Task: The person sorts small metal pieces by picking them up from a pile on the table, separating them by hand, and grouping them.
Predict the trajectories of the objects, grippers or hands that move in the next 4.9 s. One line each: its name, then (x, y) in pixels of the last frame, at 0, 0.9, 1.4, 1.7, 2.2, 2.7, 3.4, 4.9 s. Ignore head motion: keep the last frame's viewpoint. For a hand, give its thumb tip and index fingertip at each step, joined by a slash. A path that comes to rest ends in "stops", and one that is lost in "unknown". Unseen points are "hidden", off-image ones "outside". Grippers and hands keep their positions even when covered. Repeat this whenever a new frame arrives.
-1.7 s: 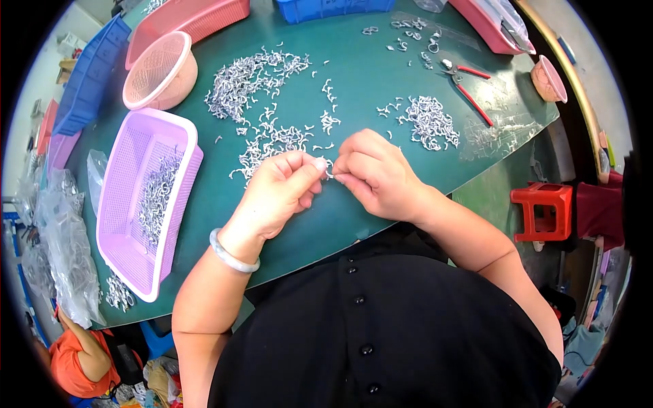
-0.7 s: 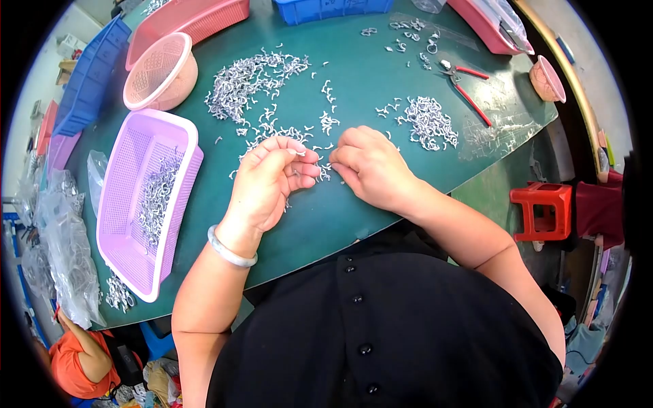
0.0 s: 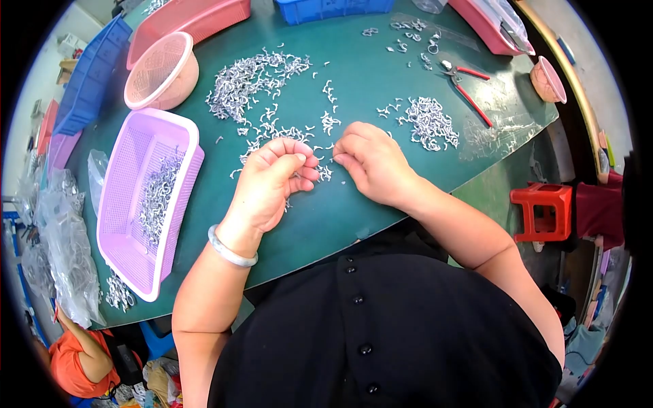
bunch of small metal pieces: (297, 173) (302, 183) (297, 178) (294, 175) (302, 181) (310, 189) (296, 173) (302, 183)
left hand: (302, 156)/(309, 153) (311, 155)/(316, 161) (315, 155)/(317, 162) (299, 149)/(302, 153) (310, 158)/(319, 156) (319, 162)/(326, 172) (301, 149)/(306, 152) (311, 155)/(317, 164)
right hand: (341, 158)/(341, 155) (340, 169)/(338, 163) (332, 170)/(332, 164) (339, 172)/(339, 170) (339, 170)/(343, 166) (341, 173)/(341, 166) (338, 178)/(338, 172) (335, 178)/(332, 170)

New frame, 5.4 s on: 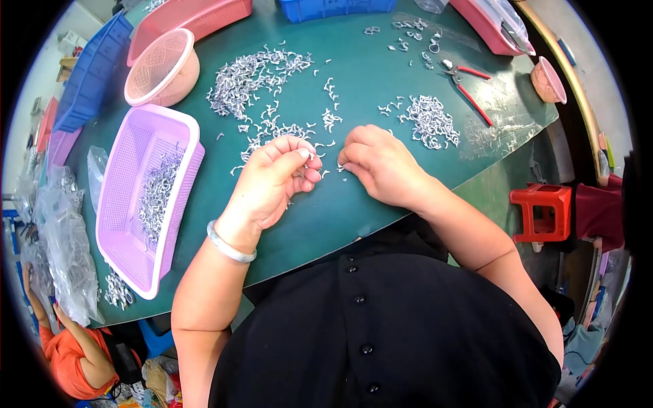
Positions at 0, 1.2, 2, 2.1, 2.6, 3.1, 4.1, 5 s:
bunch of small metal pieces: (300, 172) (306, 184) (308, 185) (307, 182) (305, 176) (310, 184) hidden (292, 164)
small curved metal piece: (340, 169) (340, 169) (340, 166) (339, 165) (338, 162) (325, 159) hidden hidden
left hand: (303, 151)/(312, 152) (318, 157)/(325, 166) (323, 161)/(328, 164) (317, 160)/(323, 160) (312, 151)/(320, 163) (320, 155)/(326, 166) (321, 162)/(320, 170) (293, 145)/(294, 148)
right hand: (350, 166)/(347, 164) (346, 165)/(348, 159) (350, 167)/(348, 163) (350, 165)/(349, 162) (350, 165)/(350, 159) (348, 159)/(346, 153) (339, 164)/(340, 162) (346, 153)/(344, 149)

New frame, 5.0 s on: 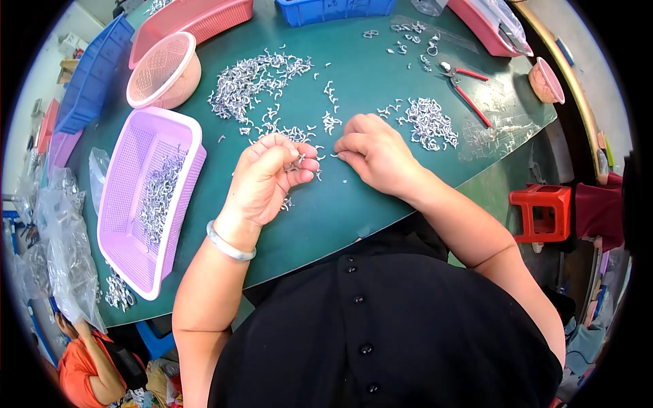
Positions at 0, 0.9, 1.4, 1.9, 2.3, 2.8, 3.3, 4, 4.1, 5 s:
bunch of small metal pieces: (293, 165) (303, 183) (299, 171) (297, 171) (298, 174) hidden hidden (294, 168) (295, 166) (363, 167)
small curved metal piece: hidden hidden (324, 158) (324, 158) (324, 158) (325, 160) (319, 161) (326, 158) (329, 156) (380, 134)
left hand: (294, 147)/(295, 150) (315, 155)/(321, 161) (305, 150)/(310, 150) (302, 149)/(308, 150) (305, 148)/(309, 151) (307, 152)/(311, 153) (309, 150)/(313, 154) (325, 165)/(323, 163) (325, 164)/(323, 160) (377, 137)/(383, 142)
right hand: (346, 155)/(344, 151) (337, 154)/(329, 145) (341, 158)/(337, 152) (340, 152)/(340, 150) (336, 155)/(336, 153) (334, 157)/(334, 154) (328, 160)/(331, 154) (339, 157)/(342, 153) (342, 157)/(345, 152) (413, 152)/(413, 154)

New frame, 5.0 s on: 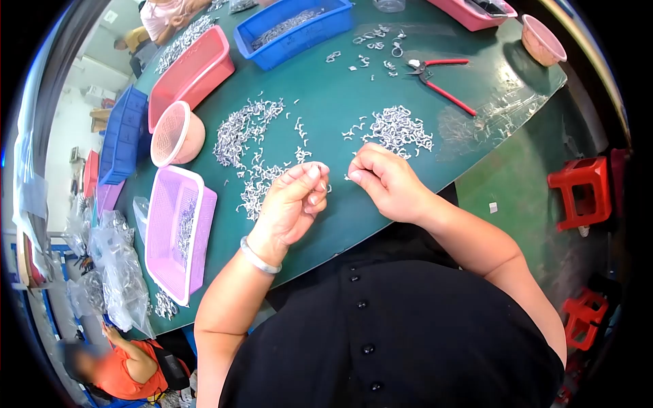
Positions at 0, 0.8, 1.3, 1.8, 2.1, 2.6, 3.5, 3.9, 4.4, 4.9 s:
bunch of small metal pieces: (305, 198) (339, 180) hidden hidden hidden hidden hidden hidden hidden hidden
small curved metal piece: (318, 165) (360, 152) hidden hidden hidden hidden hidden hidden hidden hidden
small curved metal piece: (347, 177) (374, 181) (379, 180) (379, 176) (379, 174) (348, 181) (259, 205) (218, 216) (213, 224) hidden
left hand: (314, 170)/(322, 172) (352, 152)/(359, 150) (360, 141)/(367, 145) (375, 134)/(377, 142) (373, 130)/(374, 148) (341, 171)/(344, 182) (251, 202)/(257, 203) (209, 217)/(217, 218) (207, 224)/(213, 227) (216, 223)/(223, 230)
right hand: (357, 173)/(358, 174) (382, 181)/(388, 180) (386, 180)/(391, 177) unknown

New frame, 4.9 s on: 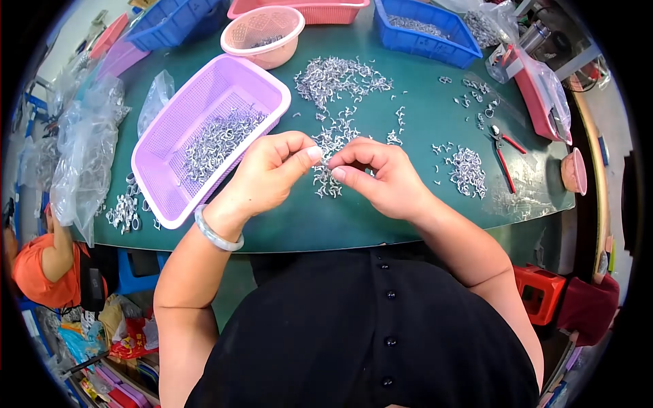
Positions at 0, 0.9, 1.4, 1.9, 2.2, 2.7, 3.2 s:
left hand: (319, 152)/(316, 164) (221, 113)/(218, 111) (298, 175)/(303, 166) (317, 183)/(320, 177) (330, 185)/(334, 189) (324, 186)/(331, 186) (323, 189)/(331, 185)
right hand: (337, 173)/(333, 168) (357, 166)/(343, 155) (353, 176)/(353, 174) (339, 194)/(337, 188) (343, 187)/(343, 182) (348, 196)/(348, 190) (353, 186)/(352, 183)

